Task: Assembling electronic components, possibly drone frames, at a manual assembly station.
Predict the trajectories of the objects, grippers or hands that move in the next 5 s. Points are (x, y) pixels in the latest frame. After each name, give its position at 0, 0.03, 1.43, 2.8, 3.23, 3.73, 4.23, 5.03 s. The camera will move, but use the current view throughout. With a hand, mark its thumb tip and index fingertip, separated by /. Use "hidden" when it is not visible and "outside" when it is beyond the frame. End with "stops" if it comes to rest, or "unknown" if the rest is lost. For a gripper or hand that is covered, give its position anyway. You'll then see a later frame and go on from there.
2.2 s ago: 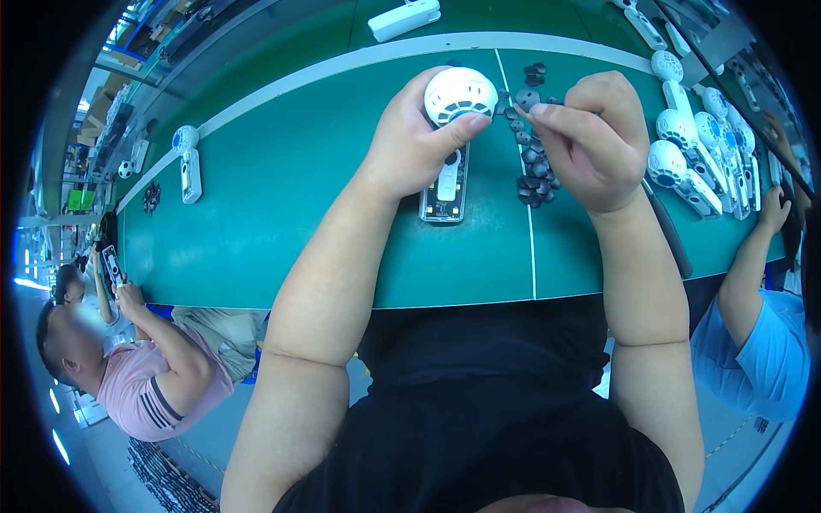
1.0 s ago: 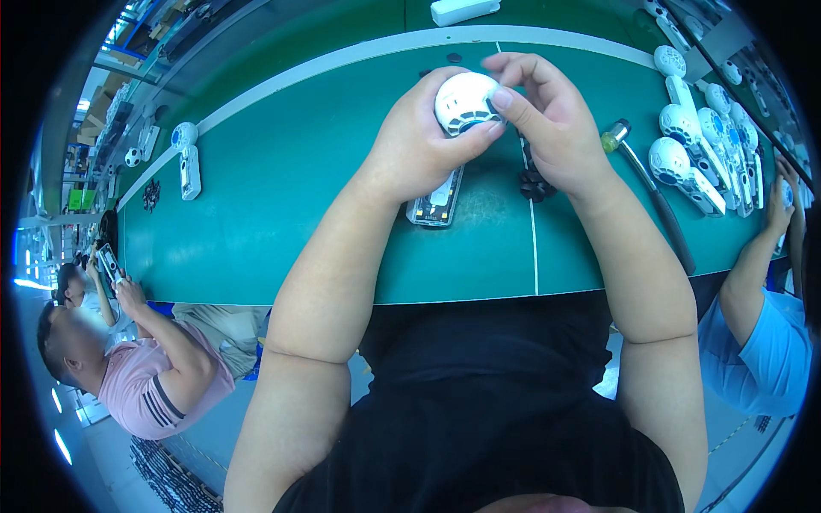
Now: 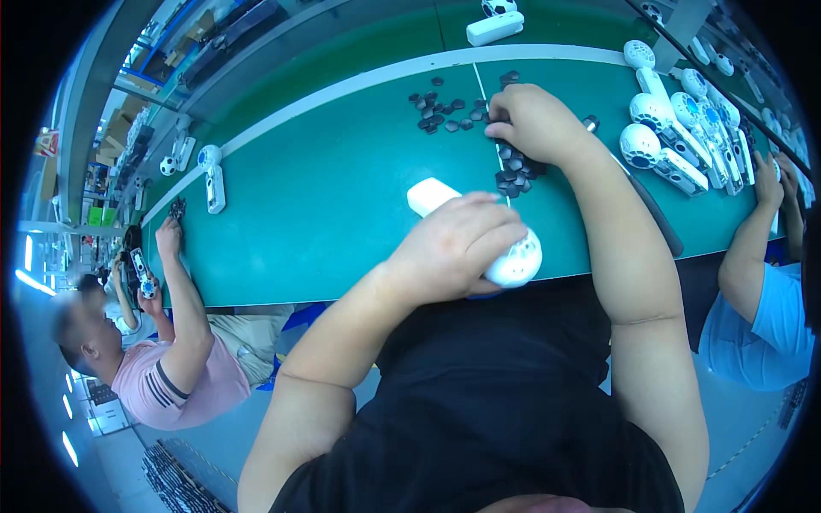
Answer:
white soccer-ball handheld fan: (480, 236) (478, 238) (409, 94) (432, 107) (411, 100) (398, 96) stops
black pentagon cap: hidden hidden (460, 129) (463, 123) (459, 241) (459, 241) (442, 230) (416, 214)
left hand: (503, 277)/(524, 231) (503, 274)/(522, 225) (423, 104)/(419, 81) (462, 127)/(446, 94) (438, 111)/(425, 86) (417, 99)/(410, 85) stops
right hand: (495, 115)/(498, 109) (495, 119)/(498, 112) (465, 133)/(472, 126) (460, 122)/(461, 115) (476, 114)/(483, 102) (469, 241)/(467, 221) (427, 271)/(421, 254) (437, 242)/(440, 231)

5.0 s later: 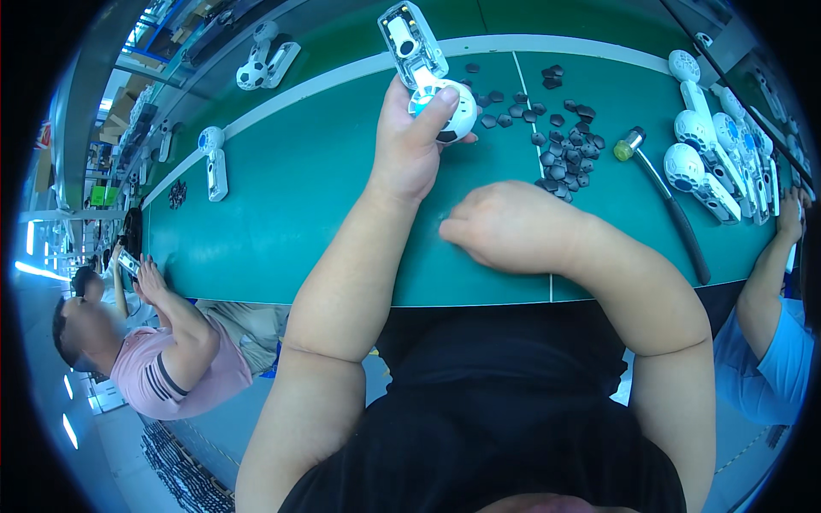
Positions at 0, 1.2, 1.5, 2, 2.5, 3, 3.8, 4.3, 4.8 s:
white soccer-ball handheld fan: (428, 85) (438, 85) (458, 92) (455, 90) (443, 89) (443, 86) (459, 91) stops
black pentagon cap: (444, 224) (483, 125) (487, 137) (485, 130) (482, 123) (488, 125) (491, 137) (489, 140) (489, 147)
left hand: (451, 86)/(444, 71) (459, 88)/(458, 68) (477, 98)/(474, 77) (495, 114)/(475, 74) (480, 105)/(464, 75) (463, 92)/(463, 73) (487, 104)/(475, 74) (496, 119)/(477, 80) (485, 111)/(474, 73)
right hand: (462, 252)/(466, 239) (497, 130)/(499, 117) (493, 133)/(505, 119) (489, 119)/(501, 117) (489, 121)/(495, 116) (506, 130)/(513, 121) (500, 138)/(511, 137) (488, 139)/(508, 142) (482, 152)/(466, 87)

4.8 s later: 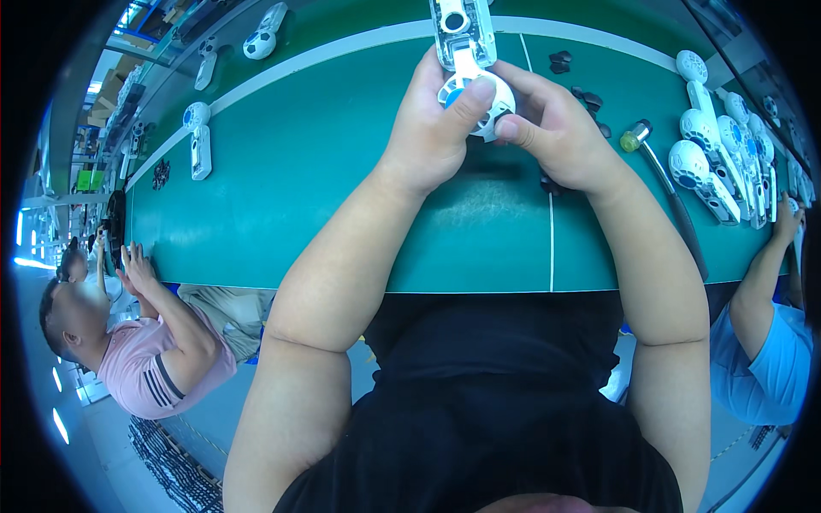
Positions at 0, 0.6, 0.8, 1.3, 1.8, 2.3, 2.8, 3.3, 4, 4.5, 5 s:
white soccer-ball handheld fan: (467, 67) (470, 69) (469, 68) (455, 62) (459, 64) (461, 64) (460, 66) (461, 66) (454, 64) (456, 65) (447, 60)
black pentagon cap: hidden hidden hidden (507, 102) (521, 115) (508, 110) (511, 97) (518, 104) (505, 92) (506, 103) (506, 112)
left hand: (498, 87)/(484, 50) (495, 83)/(483, 48) (490, 78)/(481, 48) (464, 56)/(478, 54) (467, 58)/(483, 55) (472, 62)/(478, 57) (466, 61)/(484, 56) (472, 60)/(481, 56) (474, 69)/(465, 45) (477, 73)/(466, 44) (481, 80)/(457, 37)
right hand: (493, 128)/(474, 64) (496, 133)/(475, 71) (493, 134)/(481, 79) (490, 117)/(510, 101) (515, 123)/(533, 115) (506, 119)/(519, 112) (514, 103)/(528, 97) (515, 113)/(532, 104) (502, 87)/(483, 55) (503, 97)/(471, 63) (497, 97)/(469, 58)

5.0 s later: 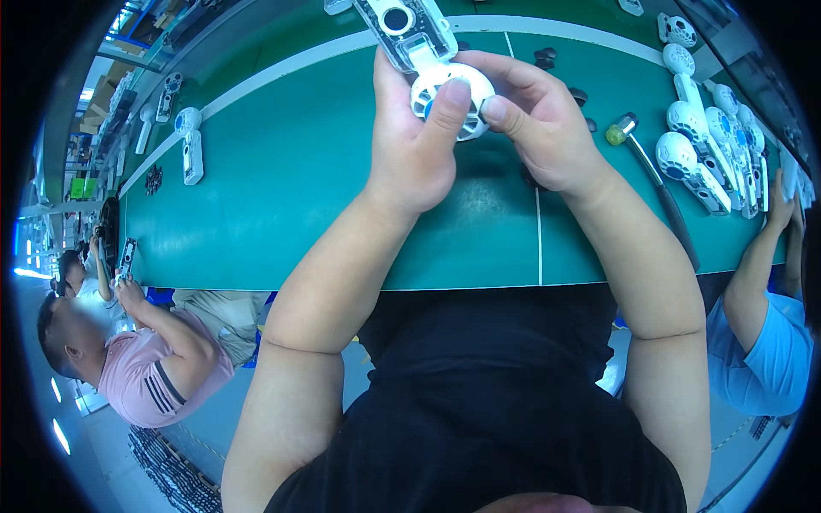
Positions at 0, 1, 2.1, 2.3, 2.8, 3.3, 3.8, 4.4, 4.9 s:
white soccer-ball handheld fan: (428, 62) (456, 53) (470, 64) (468, 62) (471, 62) (470, 63) (488, 74) (495, 95) (493, 95)
black pentagon cap: hidden (521, 82) (500, 79) (500, 98) (518, 96) (529, 103) (505, 101) (502, 124) hidden
left hand: (461, 81)/(438, 38) (473, 89)/(470, 53) (493, 101)/(480, 60) (488, 96)/(480, 59) (490, 97)/(482, 62) (491, 98)/(482, 62) (503, 114)/(488, 66) (497, 144)/(496, 83) (515, 144)/(497, 87)
right hand: (478, 96)/(450, 59) (529, 86)/(538, 75) (508, 91)/(510, 79) (505, 104)/(506, 91) (513, 106)/(519, 101) (519, 118)/(531, 112) (503, 103)/(510, 101) (493, 135)/(475, 96) (488, 129)/(471, 94)

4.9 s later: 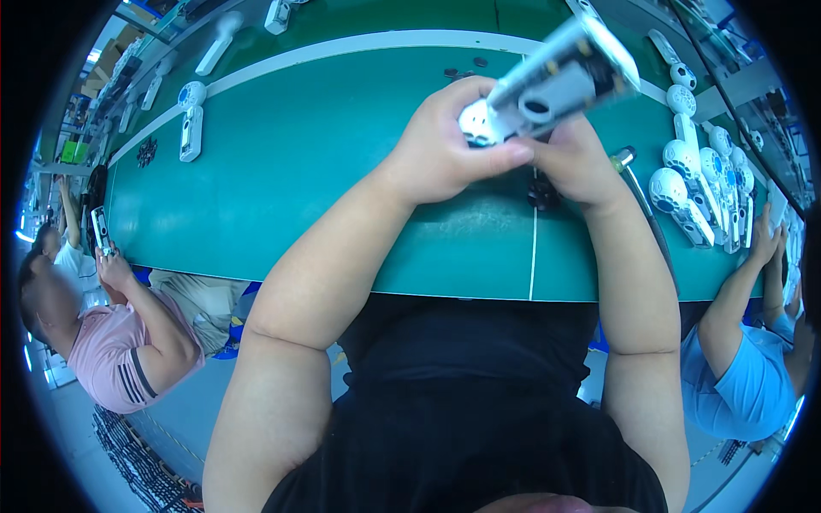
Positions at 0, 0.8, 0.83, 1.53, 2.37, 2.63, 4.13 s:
white soccer-ball handheld fan: (513, 113) (475, 63) (476, 63) (495, 130) (508, 98) (526, 119) outside
black pentagon cap: hidden hidden hidden (527, 135) (517, 115) (514, 135) hidden
left hand: (529, 161)/(518, 107) (496, 90)/(483, 68) (499, 94)/(483, 69) (523, 159)/(510, 115) (510, 128)/(499, 85) (522, 156)/(521, 109) (528, 24)/outside
right hand: (503, 145)/(490, 109) (517, 118)/(514, 109) (517, 118)/(514, 108) (527, 126)/(537, 120) (526, 97)/(536, 53) (510, 138)/(493, 82) (512, 131)/(516, 125)

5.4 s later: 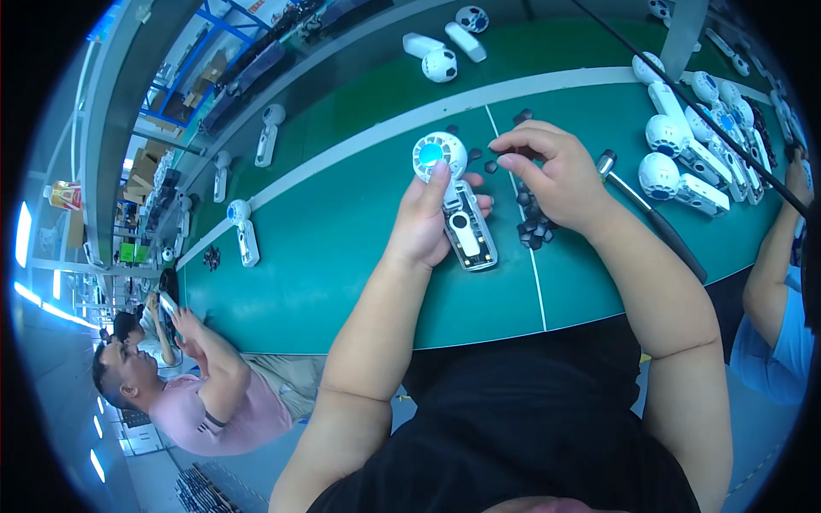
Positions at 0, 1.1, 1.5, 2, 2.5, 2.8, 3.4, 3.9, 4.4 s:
white soccer-ball handheld fan: (455, 195) (475, 208) (479, 212) (462, 197) (458, 192) (461, 192) (467, 199) (480, 223) (481, 228)
black pentagon cap: hidden (495, 173) (493, 183) (475, 161) (478, 162) (475, 158) hidden hidden hidden
black pentagon cap: hidden hidden hidden hidden hidden (499, 160) (500, 170) (508, 191) (507, 201)
left hand: (432, 157)/(462, 162) (463, 185)/(481, 163) (472, 193)/(485, 165) (458, 174)/(468, 158) (469, 171)/(452, 142) (471, 170)/(450, 143) (484, 189)/(465, 147) (508, 225)/(497, 178) (513, 233)/(497, 182)
right hand: (504, 161)/(496, 146) (499, 180)/(507, 174) (496, 176)/(467, 141) (488, 162)/(479, 135) (492, 169)/(497, 160) (509, 167)/(510, 157) (508, 175)/(510, 169) (506, 195)/(516, 176) (500, 210)/(520, 185)

